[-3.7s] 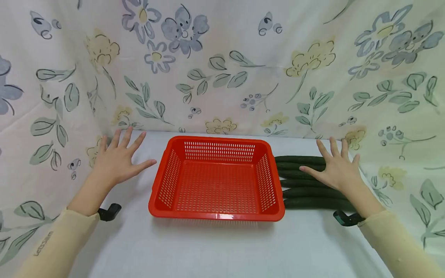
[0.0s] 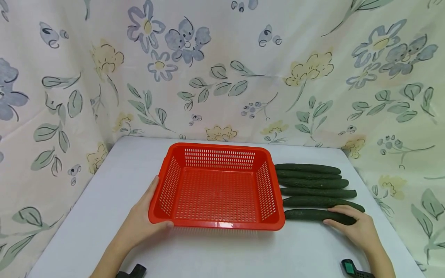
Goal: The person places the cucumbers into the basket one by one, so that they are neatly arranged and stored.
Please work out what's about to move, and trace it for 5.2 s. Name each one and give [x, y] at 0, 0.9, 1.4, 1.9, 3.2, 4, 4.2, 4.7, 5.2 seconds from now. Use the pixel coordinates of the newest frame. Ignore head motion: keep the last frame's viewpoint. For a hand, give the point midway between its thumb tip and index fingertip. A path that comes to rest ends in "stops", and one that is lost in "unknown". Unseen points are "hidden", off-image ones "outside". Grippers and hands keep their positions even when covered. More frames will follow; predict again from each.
dark green cucumber: [328, 216] [326, 202] [326, 194] [321, 180] [280, 148] [251, 139] [243, 138] [226, 141] [219, 149]
right hand: [327, 216] [330, 205] [332, 196] [329, 182] [281, 149] [251, 139] [243, 139] [224, 141] [216, 149]

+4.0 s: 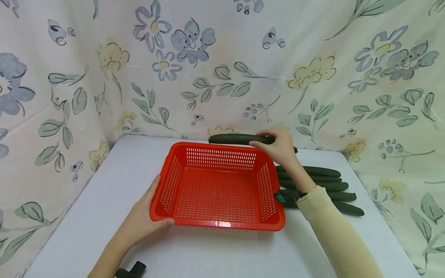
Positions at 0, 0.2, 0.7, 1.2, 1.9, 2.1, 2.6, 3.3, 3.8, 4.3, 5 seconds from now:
dark green cucumber: [253, 140] [246, 139] [229, 141] [221, 149] [221, 164] [222, 168] stops
right hand: [253, 140] [245, 139] [226, 141] [218, 149] [217, 164] [218, 168] [219, 172] [226, 161] [247, 154] [272, 159] [312, 178]

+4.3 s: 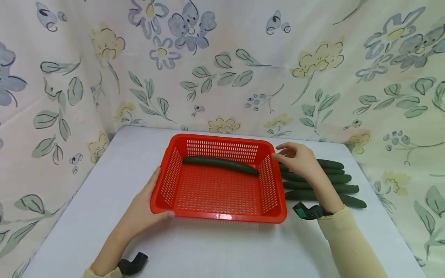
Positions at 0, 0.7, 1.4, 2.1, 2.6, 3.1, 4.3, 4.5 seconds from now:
right hand: [275, 152] [315, 171] [330, 187] [324, 191] [322, 195] [320, 198] stops

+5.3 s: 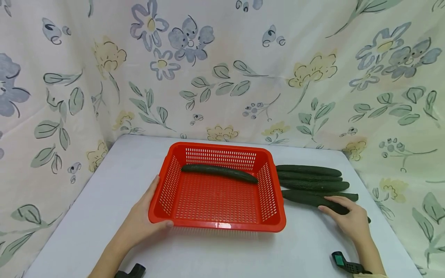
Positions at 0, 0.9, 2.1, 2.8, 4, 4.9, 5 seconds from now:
dark green cucumber: [326, 202] [326, 193] [295, 160] [266, 144] [223, 141] [223, 170] [223, 171]
right hand: [323, 204] [326, 193] [292, 158] [264, 145] [220, 143] [218, 171] [218, 172]

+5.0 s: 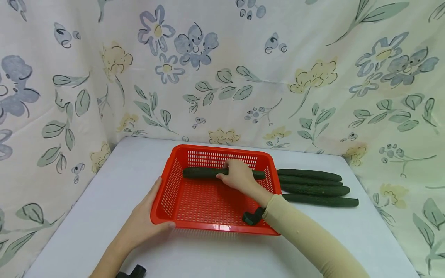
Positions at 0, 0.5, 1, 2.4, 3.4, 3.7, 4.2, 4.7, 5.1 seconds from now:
right hand: [219, 174] [218, 177] [218, 181] [242, 169] [314, 177] [322, 184] [325, 194] [321, 198] [319, 204]

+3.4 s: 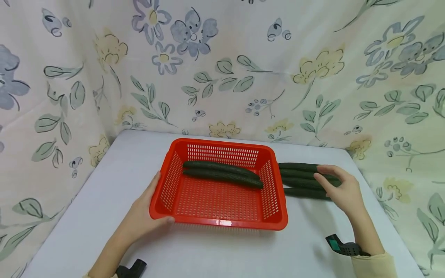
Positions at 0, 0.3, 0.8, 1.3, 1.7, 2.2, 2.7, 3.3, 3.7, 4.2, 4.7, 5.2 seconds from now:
dark green cucumber: [323, 195] [323, 195] [323, 195] [323, 195] [323, 196] [325, 198] [325, 198] [327, 200] [328, 200] [328, 197] [328, 187] [314, 170]
right hand: [317, 172] [325, 179] [328, 189] [324, 193] [321, 200] [320, 199] [320, 199] [321, 201] [322, 201] [323, 198] [327, 187] [310, 169]

